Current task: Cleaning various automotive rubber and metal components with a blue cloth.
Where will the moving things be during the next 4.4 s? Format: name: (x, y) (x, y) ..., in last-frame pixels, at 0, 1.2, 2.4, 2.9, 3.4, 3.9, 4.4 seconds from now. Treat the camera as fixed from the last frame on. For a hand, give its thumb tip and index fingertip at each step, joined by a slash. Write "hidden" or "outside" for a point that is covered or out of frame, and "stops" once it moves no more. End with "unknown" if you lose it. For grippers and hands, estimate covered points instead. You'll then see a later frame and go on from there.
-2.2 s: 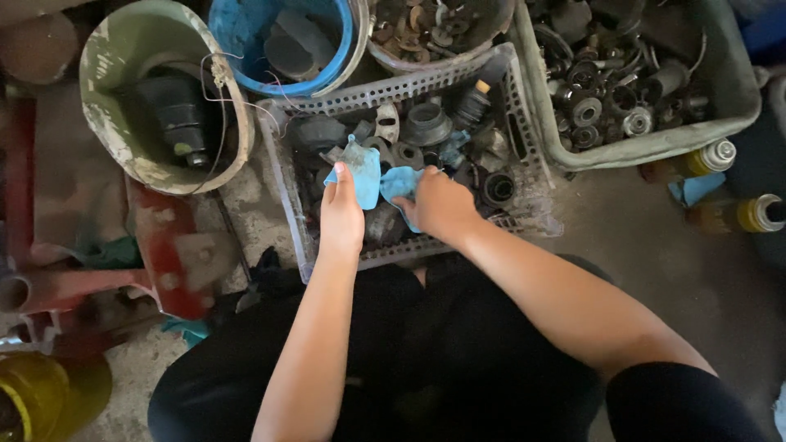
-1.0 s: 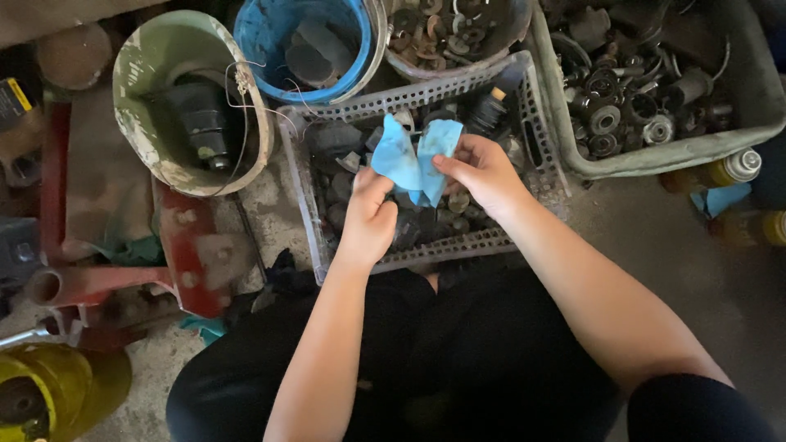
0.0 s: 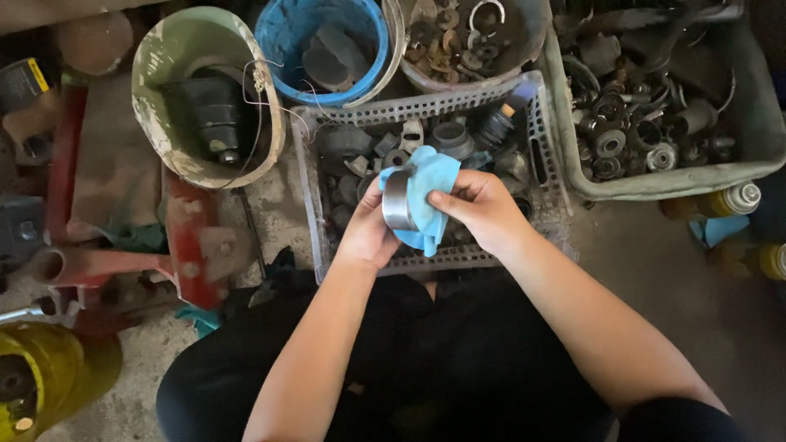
round metal bearing: (398, 200) (396, 195) (375, 191) (375, 188) (388, 186) (391, 204) (408, 210)
small blue cloth: (392, 179) (380, 179) (368, 159) (365, 165) (375, 164) (374, 172) (391, 181)
stained blue cloth: (431, 194) (424, 182) (401, 196) (387, 210) (404, 206) (414, 202) (407, 183)
left hand: (404, 197)/(400, 175) (356, 182)/(405, 163) (350, 178)/(384, 161) (344, 183)/(373, 165) (363, 184)/(385, 167) (368, 186)/(385, 167) (377, 189)/(407, 176)
right hand: (435, 196)/(425, 188) (436, 185)/(426, 185) (408, 231)/(404, 220) (403, 238)/(400, 215) (410, 228)/(405, 211) (426, 203)/(418, 201) (420, 205)/(417, 191)

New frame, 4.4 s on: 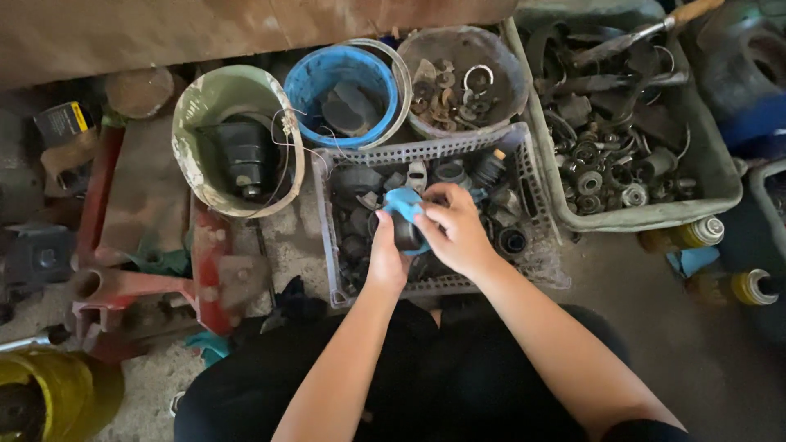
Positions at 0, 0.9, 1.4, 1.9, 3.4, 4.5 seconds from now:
round metal bearing: (407, 231) (409, 233) (410, 232) (408, 237) (409, 227) (383, 218)
small blue cloth: (392, 205) (395, 215) (394, 214) (390, 222) (395, 207) (376, 185)
stained blue cloth: (407, 203) (413, 202) (413, 200) (410, 207) (426, 208) (404, 199)
left hand: (380, 211)/(405, 202) (372, 210)/(415, 207) (369, 213)/(414, 208) (358, 212)/(407, 205) (361, 202)/(421, 203) (348, 197)/(383, 186)
right hand: (418, 222)/(415, 210) (430, 211)/(424, 222) (432, 210)/(423, 220) (421, 223)/(425, 231) (438, 204)/(425, 212) (411, 229)/(408, 222)

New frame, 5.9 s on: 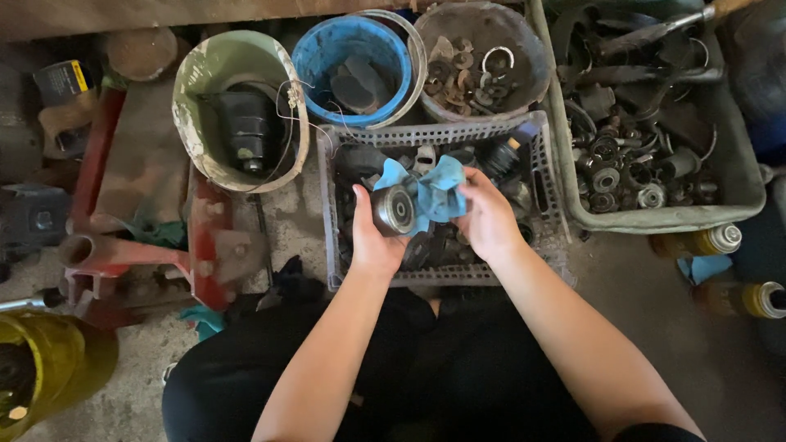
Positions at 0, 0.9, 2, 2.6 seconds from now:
small blue cloth: (393, 176) (382, 180) (392, 189) (393, 192)
stained blue cloth: (438, 192) (432, 195) (462, 232) (469, 235)
right hand: (459, 192)/(452, 174) (445, 190)/(439, 190) (474, 180)/(476, 186) (461, 201)/(465, 211)

